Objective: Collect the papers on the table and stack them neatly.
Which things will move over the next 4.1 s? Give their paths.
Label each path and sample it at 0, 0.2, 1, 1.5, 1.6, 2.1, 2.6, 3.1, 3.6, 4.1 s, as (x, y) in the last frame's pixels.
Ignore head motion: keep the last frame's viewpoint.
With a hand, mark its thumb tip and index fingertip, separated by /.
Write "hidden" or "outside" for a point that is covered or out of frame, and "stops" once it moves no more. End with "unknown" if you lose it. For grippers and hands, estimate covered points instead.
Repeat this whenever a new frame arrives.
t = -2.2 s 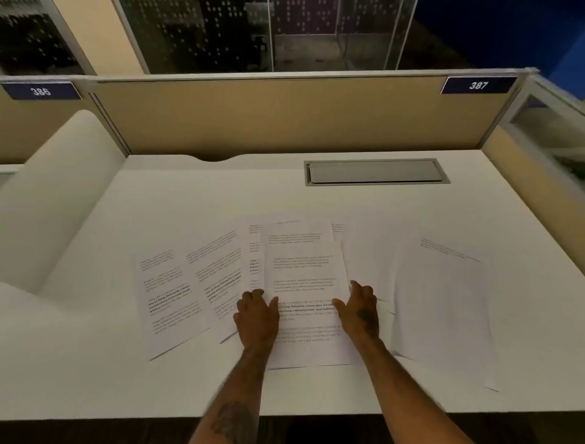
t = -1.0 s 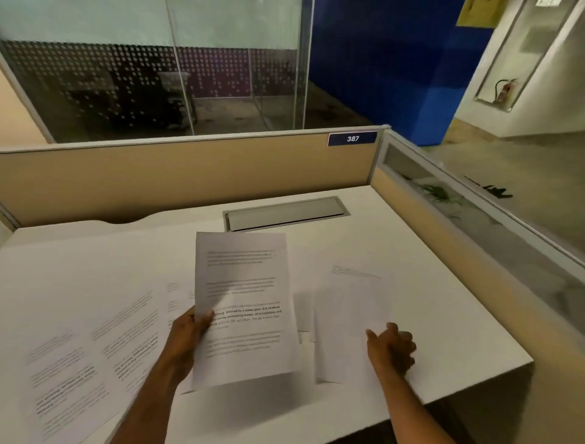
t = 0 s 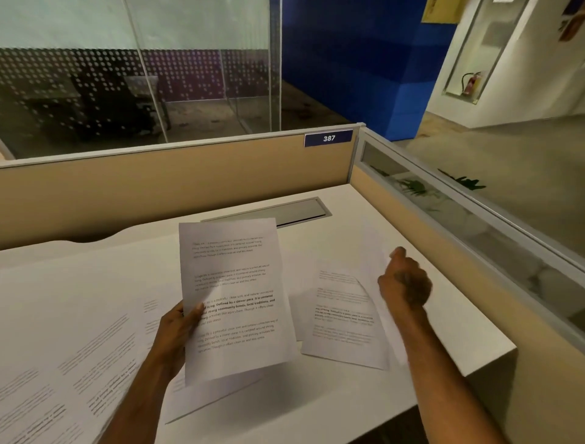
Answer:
printed paper sheet: (236, 300) (237, 299) (232, 294) (225, 289) (219, 284) (159, 270) hidden hidden hidden hidden
printed paper sheet: (379, 284) (369, 286) (342, 309) (352, 298) (349, 271) (230, 245) (168, 279) (68, 333) outside outside
printed paper sheet: (344, 319) (344, 319) (343, 326) (342, 331) (335, 306) (200, 332) hidden hidden hidden hidden
printed paper sheet: (215, 392) (215, 392) (215, 392) (215, 392) (215, 392) (215, 392) (215, 392) (203, 343) (198, 332) (152, 343)
left hand: (202, 305)/(206, 300) (203, 305)/(208, 300) (202, 300)/(205, 294) (191, 298)/(194, 293) (187, 295)/(189, 289) (171, 281)/(174, 276) (143, 301)/(141, 291) (24, 376)/(28, 361) outside outside
right hand: (389, 273)/(397, 257) (345, 285)/(345, 278) (354, 322)/(385, 320) (364, 288)/(370, 282) (364, 263)/(366, 255) (252, 257)/(255, 249) (191, 286)/(204, 265) (229, 346)/(255, 329) (235, 320)/(249, 313) (197, 340)/(215, 327)

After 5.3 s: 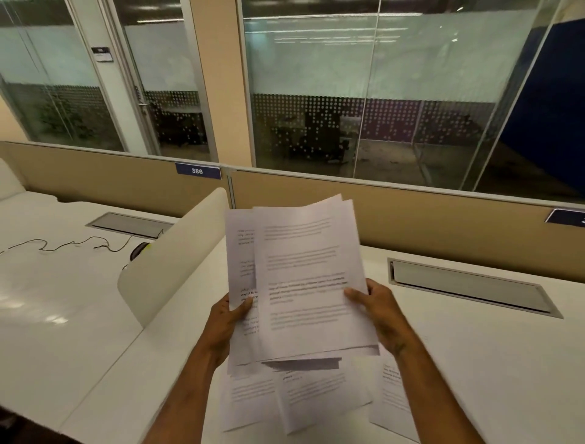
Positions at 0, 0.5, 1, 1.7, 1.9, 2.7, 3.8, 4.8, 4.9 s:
printed paper sheet: (309, 279) (280, 290) (213, 330) (174, 328) (165, 329) (192, 307) hidden hidden hidden
printed paper sheet: (322, 394) (322, 394) (322, 394) (252, 334) (231, 347) (224, 274) (386, 336) (394, 298) (387, 295)
printed paper sheet: (249, 398) (249, 398) (249, 398) (249, 398) (249, 398) (287, 344) hidden hidden hidden
printed paper sheet: (475, 394) (475, 394) (475, 394) (475, 394) (475, 394) (475, 394) (475, 394) (459, 315) (457, 353)
left hand: (251, 301)/(254, 290) (245, 307)/(248, 300) (185, 368)/(187, 352) (141, 362)/(145, 348) (132, 362)/(136, 348) (164, 337)/(168, 323) (299, 332)/(300, 322) (301, 323)/(302, 312) (299, 322)/(300, 312)
right hand: (343, 291)/(343, 284) (303, 305)/(308, 289) (334, 341)/(346, 333) (309, 336)/(311, 330) (280, 352)/(293, 348) (319, 274)/(325, 272) (362, 324)/(369, 320) (466, 338)/(465, 343) (416, 360)/(423, 352)

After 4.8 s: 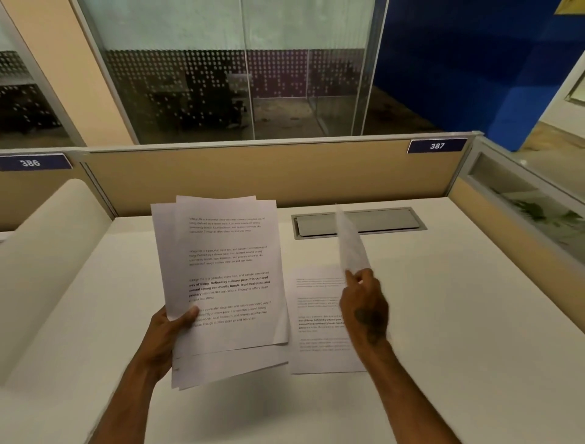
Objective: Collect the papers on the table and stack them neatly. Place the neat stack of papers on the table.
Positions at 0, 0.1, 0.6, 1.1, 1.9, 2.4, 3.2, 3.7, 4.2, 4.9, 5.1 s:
printed paper sheet: (230, 275) (228, 274) (218, 275) (234, 267) (233, 240) hidden hidden hidden hidden hidden hidden
printed paper sheet: (352, 252) (356, 284) (334, 316) (332, 321) (315, 238) (297, 262) (328, 307) (324, 309) (325, 307) (331, 309) (329, 303)
printed paper sheet: (322, 319) (322, 319) (322, 319) (322, 377) (254, 253) hidden hidden hidden hidden hidden hidden
left hand: (197, 312)/(199, 299) (195, 312)/(197, 300) (188, 310)/(188, 299) (203, 301)/(202, 290) (234, 270)/(234, 261) (227, 255)/(254, 257) (323, 305)/(314, 288) (298, 261)/(309, 278) (316, 302)/(310, 288) (323, 316)/(319, 301) (320, 310)/(320, 303)
right hand: (352, 273)/(353, 277) (317, 306)/(323, 297) (310, 319)/(322, 321) (343, 339)/(361, 336) (328, 253)/(328, 242) (319, 272)/(326, 261) (373, 289)/(371, 284) (382, 259)/(379, 280) (361, 301)/(356, 287) (359, 302)/(358, 292) (359, 299)/(355, 294)

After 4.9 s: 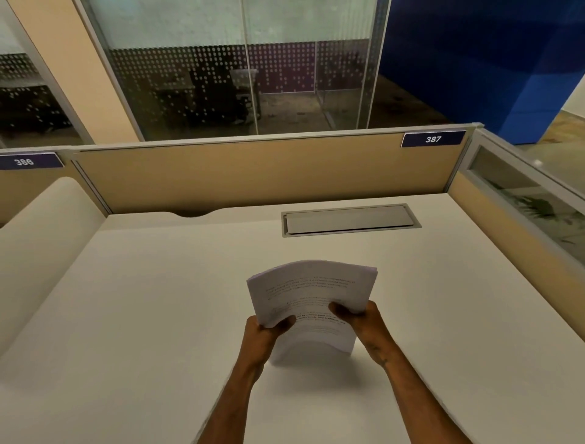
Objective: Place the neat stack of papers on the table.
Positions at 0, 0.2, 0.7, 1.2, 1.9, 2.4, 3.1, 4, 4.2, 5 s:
printed paper sheet: (312, 309) (310, 303) (303, 280) (316, 302) (318, 311) (317, 251) (299, 259) (253, 240) stops
left hand: (291, 317)/(289, 302) (288, 311)/(289, 304) (298, 298)/(289, 286) (268, 289)/(270, 285) (278, 311)/(276, 309) (272, 261)/(276, 262) (262, 258)/(264, 254) (225, 230)/(224, 233) stops
right hand: (328, 304)/(329, 293) (327, 301)/(326, 295) (349, 290)/(344, 279) (365, 286)/(356, 278) (363, 301)/(357, 302) (357, 268)/(351, 262) (349, 253)/(349, 238) (287, 236)/(282, 235) (282, 235)/(280, 233) (279, 236)/(282, 236)

